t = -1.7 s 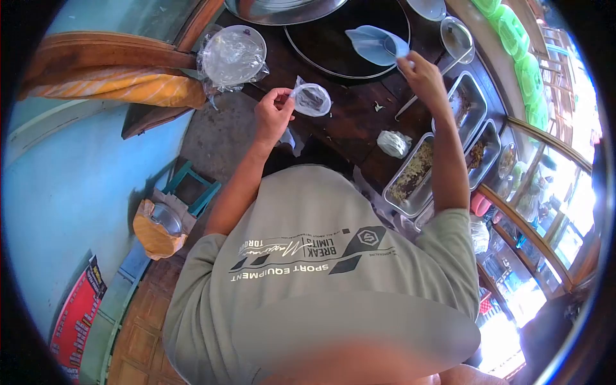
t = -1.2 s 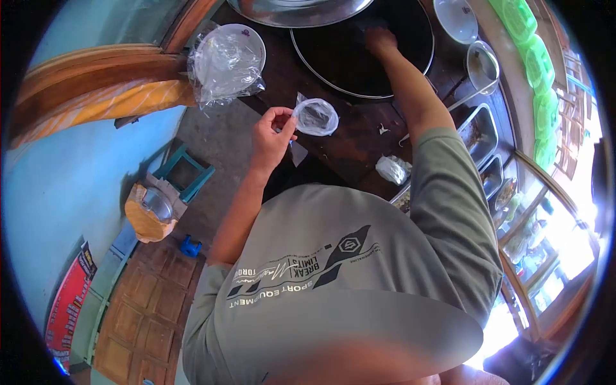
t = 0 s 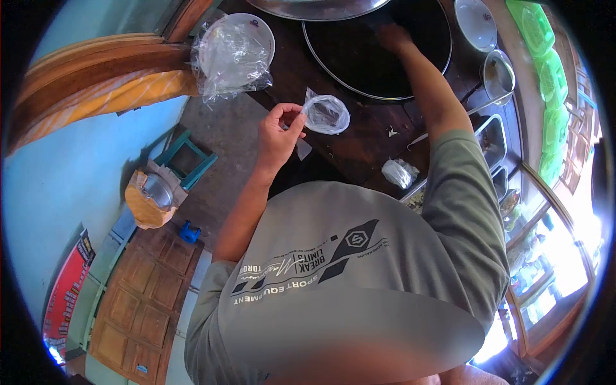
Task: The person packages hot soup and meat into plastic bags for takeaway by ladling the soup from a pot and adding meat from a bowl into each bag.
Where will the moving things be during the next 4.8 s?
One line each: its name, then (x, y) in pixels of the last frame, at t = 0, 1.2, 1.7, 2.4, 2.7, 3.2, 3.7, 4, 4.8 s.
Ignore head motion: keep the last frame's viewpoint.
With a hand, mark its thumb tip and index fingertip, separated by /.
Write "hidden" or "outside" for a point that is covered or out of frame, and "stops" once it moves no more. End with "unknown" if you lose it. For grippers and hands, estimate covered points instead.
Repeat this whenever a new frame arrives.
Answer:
translucent plastic scoop with spout: (373, 27) (386, 55) (379, 106) (364, 118) (362, 121) (357, 123) (356, 123) (351, 131) (386, 125)
right hand: (376, 34)/(378, 30) (427, 63)/(431, 72) (428, 111)/(435, 116) (404, 122)/(411, 115) (400, 124)/(409, 116) (392, 129)/(403, 123) (384, 138)/(395, 133) (375, 155)/(386, 144) (424, 151)/(427, 146)

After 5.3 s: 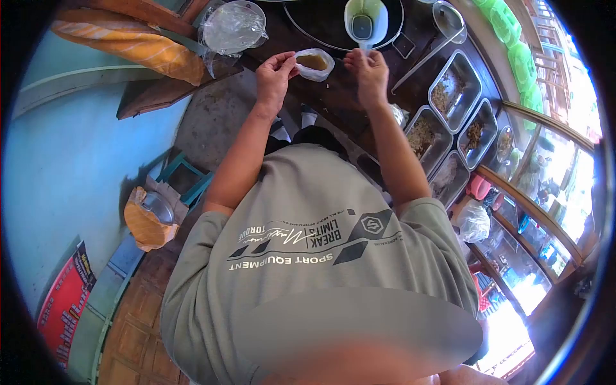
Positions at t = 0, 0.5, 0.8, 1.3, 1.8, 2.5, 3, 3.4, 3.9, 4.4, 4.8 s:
translucent plastic scoop with spout: (366, 21) (348, 23) (353, 23) (351, 24) (353, 22) (336, 21) (332, 22) (330, 24) (338, 22) (367, 23) (353, 34)
right hand: (358, 50)/(358, 52) (335, 57)/(344, 55) (338, 57)/(348, 55) (337, 57)/(347, 56) (342, 58)/(350, 56) (350, 19)/(353, 17) (344, 24)/(335, 15) (340, 23)/(343, 20) (362, 17)/(365, 22) (404, 16)/(406, 25) (389, 18)/(394, 23)

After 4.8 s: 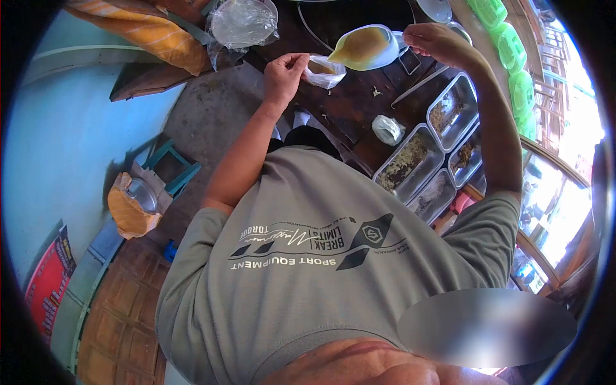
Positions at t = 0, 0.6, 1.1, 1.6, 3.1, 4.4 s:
translucent plastic scoop with spout: (367, 47) (356, 47) (353, 49) (352, 48) (396, 36) hidden
right hand: (406, 37)/(409, 42) (394, 39)/(396, 40) (392, 44)/(394, 43) (388, 49)/(391, 47) (437, 54)/(430, 53) (343, 81)/(344, 74)

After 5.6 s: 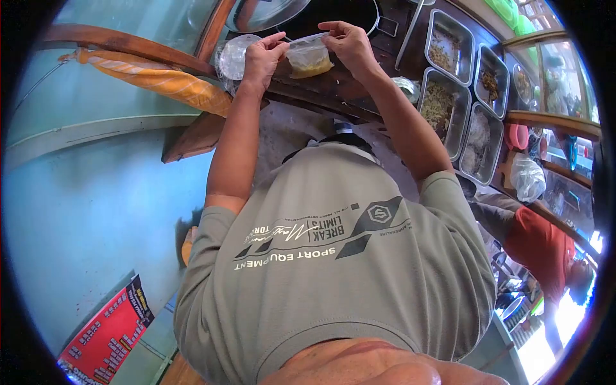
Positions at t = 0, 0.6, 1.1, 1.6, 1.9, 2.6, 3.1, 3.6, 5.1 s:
small clear plastic soup bag: (309, 56) (333, 62) (332, 59) (334, 57) (337, 58) (334, 59) (330, 59) (332, 59) (330, 54)
left hand: (289, 43)/(286, 34) (317, 49)/(318, 38) (309, 38)/(305, 39) (312, 40)/(312, 41) (313, 41)/(312, 41) (319, 50)/(316, 49) (306, 51)/(311, 49) (307, 53)/(301, 47) (231, 48)/(226, 36)
right hand: (323, 38)/(320, 27) (355, 44)/(353, 34) (345, 36)/(344, 32) (351, 30)/(344, 30) (350, 36)/(346, 34) (348, 32)/(344, 34) (341, 49)/(339, 51) (346, 38)/(340, 43) (348, 41)/(341, 46)

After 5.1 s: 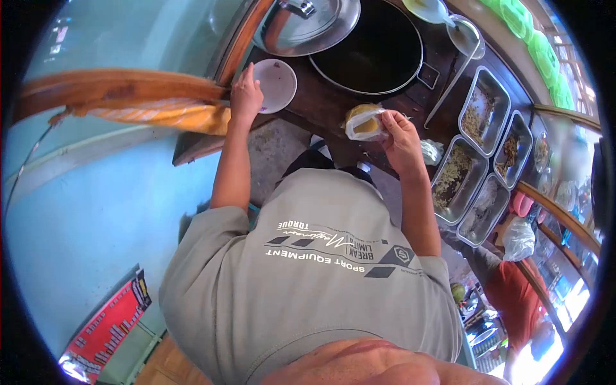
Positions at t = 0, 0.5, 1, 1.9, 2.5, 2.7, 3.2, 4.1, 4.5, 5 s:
translucent plastic scoop with spout: (426, 9) (426, 9) (426, 9) (426, 9) (426, 9) (426, 9) (421, 4) (371, 44) (353, 61) (390, 51)
small clear plastic soup bag: (366, 122) (365, 126) (363, 117) (347, 116) (349, 116) (350, 112) stops
white ceramic bowl with purple pattern: (271, 86) (299, 94) (349, 110) stops
left hand: (257, 76)/(252, 60) (271, 94)/(271, 80) (310, 97)/(311, 91) (318, 102)/(327, 102) (334, 104)/(335, 103) (332, 102)/(333, 102) (331, 104)/(333, 106) (337, 108)/(340, 108) (337, 107)/(340, 108) (334, 101)/(338, 104)
right hand: (389, 113)/(379, 115) (391, 109)/(380, 110) (394, 100)/(380, 102) (365, 108)/(359, 103) (369, 101)/(362, 102) (413, 64)/(416, 58) (441, 18)/(445, 12) (369, 47)/(370, 47) (369, 53)/(371, 52) (418, 44)/(423, 50)

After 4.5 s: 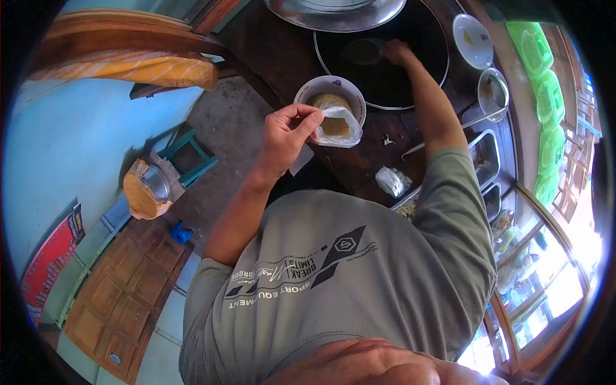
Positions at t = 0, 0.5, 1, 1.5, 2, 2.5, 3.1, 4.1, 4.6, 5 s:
translucent plastic scoop with spout: (362, 51) (412, 78) (396, 131) (374, 148) (374, 154) (421, 107) (456, 81) hidden hidden hidden
small clear plastic soup bag: (335, 123) (334, 127) (330, 127) (325, 130) (326, 133) (329, 130) (337, 129) (333, 129) (326, 144) (318, 151)
right hand: (382, 52)/(385, 51) (449, 88)/(449, 93) (449, 143)/(457, 131) (418, 163)/(430, 146) (418, 171)/(430, 157) (443, 127)/(450, 123) (456, 113)/(460, 109) (350, 136)/(351, 125) (365, 156)/(368, 141) (350, 177)/(370, 154)

